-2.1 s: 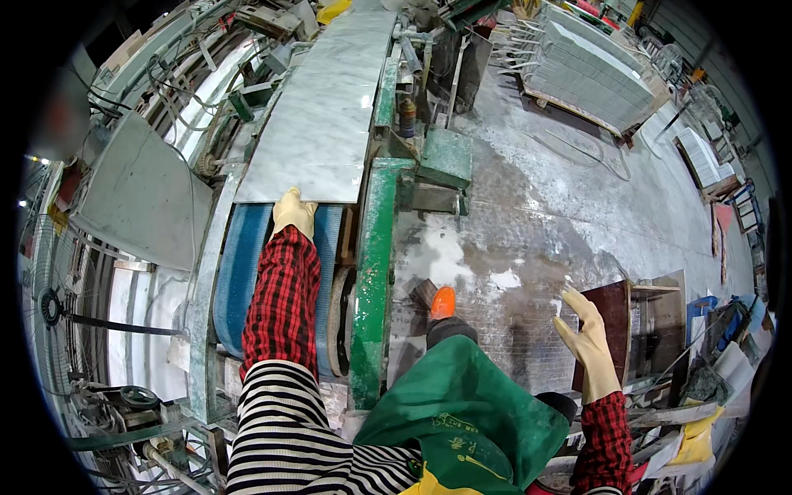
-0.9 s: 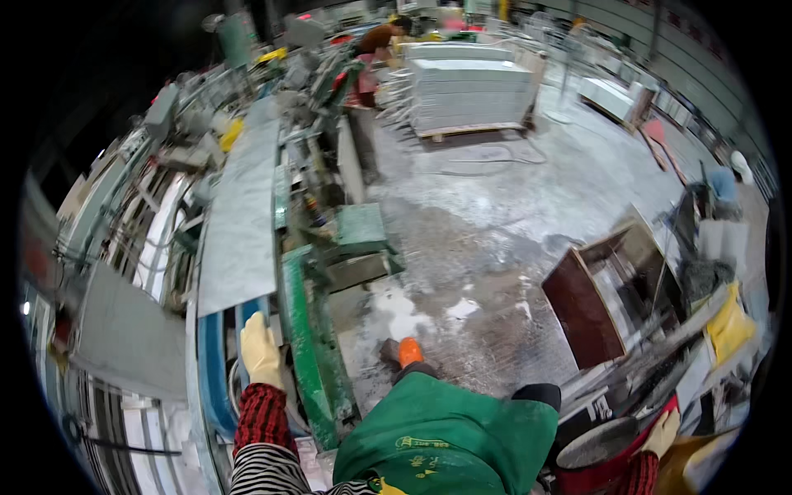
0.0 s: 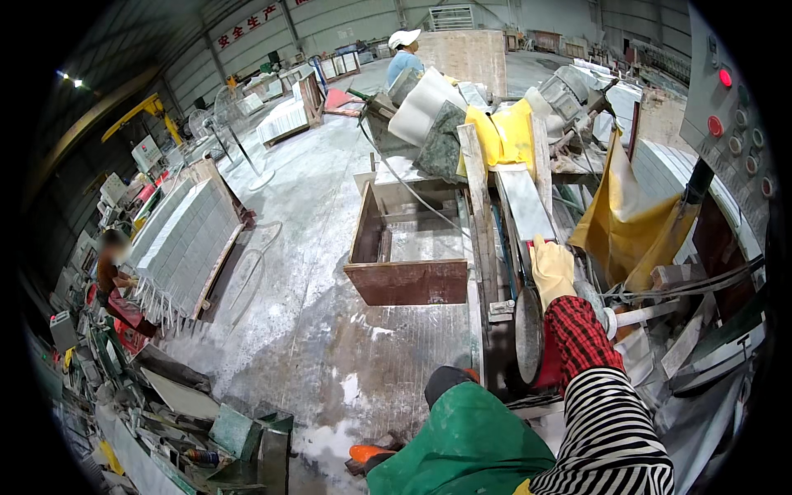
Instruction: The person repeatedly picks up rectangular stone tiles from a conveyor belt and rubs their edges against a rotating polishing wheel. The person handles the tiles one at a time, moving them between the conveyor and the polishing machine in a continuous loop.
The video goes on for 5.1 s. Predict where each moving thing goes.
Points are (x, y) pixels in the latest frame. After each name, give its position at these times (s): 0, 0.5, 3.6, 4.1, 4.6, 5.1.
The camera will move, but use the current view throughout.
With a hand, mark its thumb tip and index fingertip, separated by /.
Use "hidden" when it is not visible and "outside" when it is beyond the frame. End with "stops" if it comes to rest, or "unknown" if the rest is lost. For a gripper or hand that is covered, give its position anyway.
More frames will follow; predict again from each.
rectangular grey marble tile: (525, 205) (525, 205) (530, 241) (534, 249) hidden hidden
right hand: (533, 248)/(540, 247) (531, 258)/(535, 236) (542, 296)/(545, 275) (545, 304)/(549, 283) (548, 264)/(555, 239) (505, 232)/(498, 214)

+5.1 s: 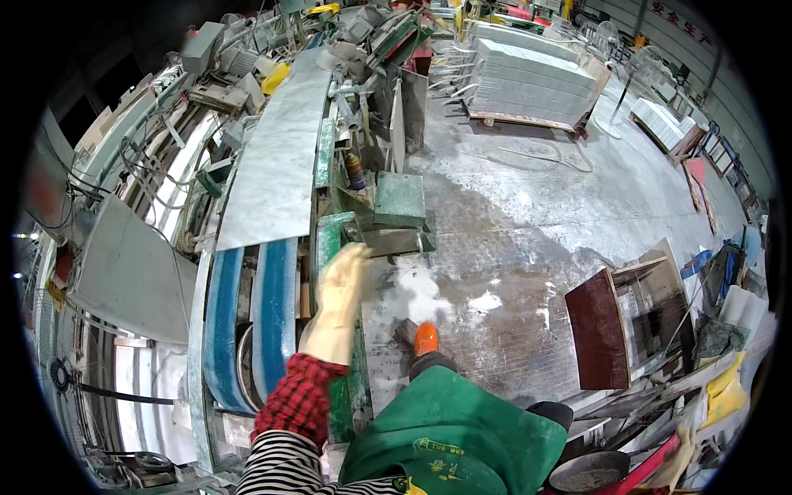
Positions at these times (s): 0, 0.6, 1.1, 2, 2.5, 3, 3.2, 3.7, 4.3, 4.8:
rectangular grey marble tile: hidden (358, 258) (253, 260) (258, 258) hidden hidden hidden hidden hidden hidden
left hand: (360, 257)/(362, 246) (370, 280)/(367, 276) (252, 271)/(257, 269) (262, 268)/(265, 275) (285, 295)/(278, 280) (283, 291)/(277, 276) (280, 291)/(273, 275) (313, 291)/(303, 278) unknown
right hand: (671, 426)/(681, 413) (419, 318)/(399, 281) (471, 307)/(463, 260) (605, 364)/(621, 340) (654, 453)/(660, 455) (646, 449)/(659, 448) (644, 449)/(657, 448) (642, 451)/(653, 452) (636, 455)/(649, 455) (631, 457)/(644, 458)

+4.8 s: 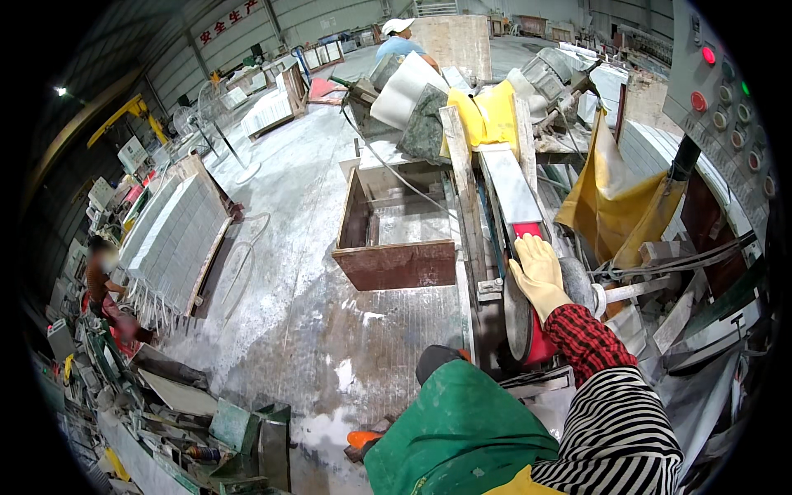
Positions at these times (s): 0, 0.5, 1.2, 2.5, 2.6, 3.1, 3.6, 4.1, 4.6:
rectangular grey marble tile: (511, 188) (511, 188) (511, 188) (511, 188) (511, 188) (511, 188) (512, 222) (525, 234) (456, 221)
right hand: (514, 262)/(520, 243) (515, 269)/(522, 248) (518, 280)/(524, 258) (522, 299)/(529, 274) (522, 301)/(528, 275) (522, 310)/(530, 281) (516, 260)/(530, 232) (532, 266)/(541, 232) (452, 228)/(444, 208)

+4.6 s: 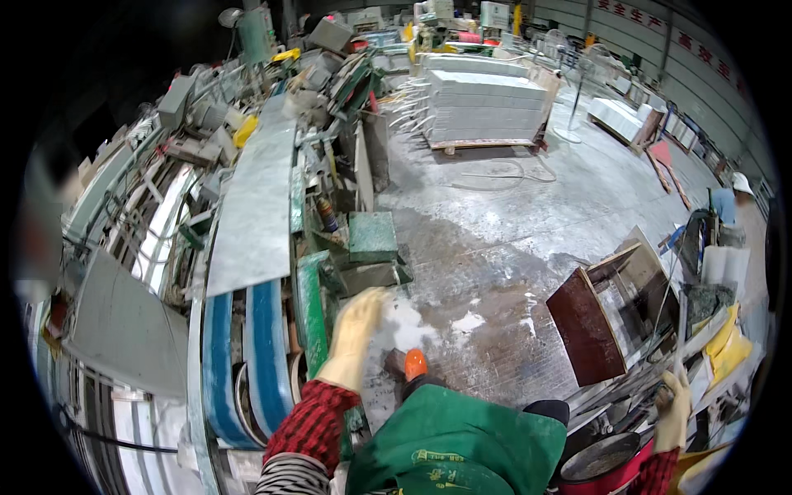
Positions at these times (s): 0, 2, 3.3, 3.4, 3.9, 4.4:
rectangular grey marble tile: (676, 377) (224, 284) hidden hidden hidden hidden
left hand: (375, 298)/(380, 290) (228, 308)/(237, 297) (326, 326)/(317, 307) stops
right hand: (670, 377)/(675, 361) (558, 350)/(565, 336) (649, 424)/(663, 421) (649, 425)/(663, 422) (645, 430)/(660, 427) (643, 434)/(658, 432)

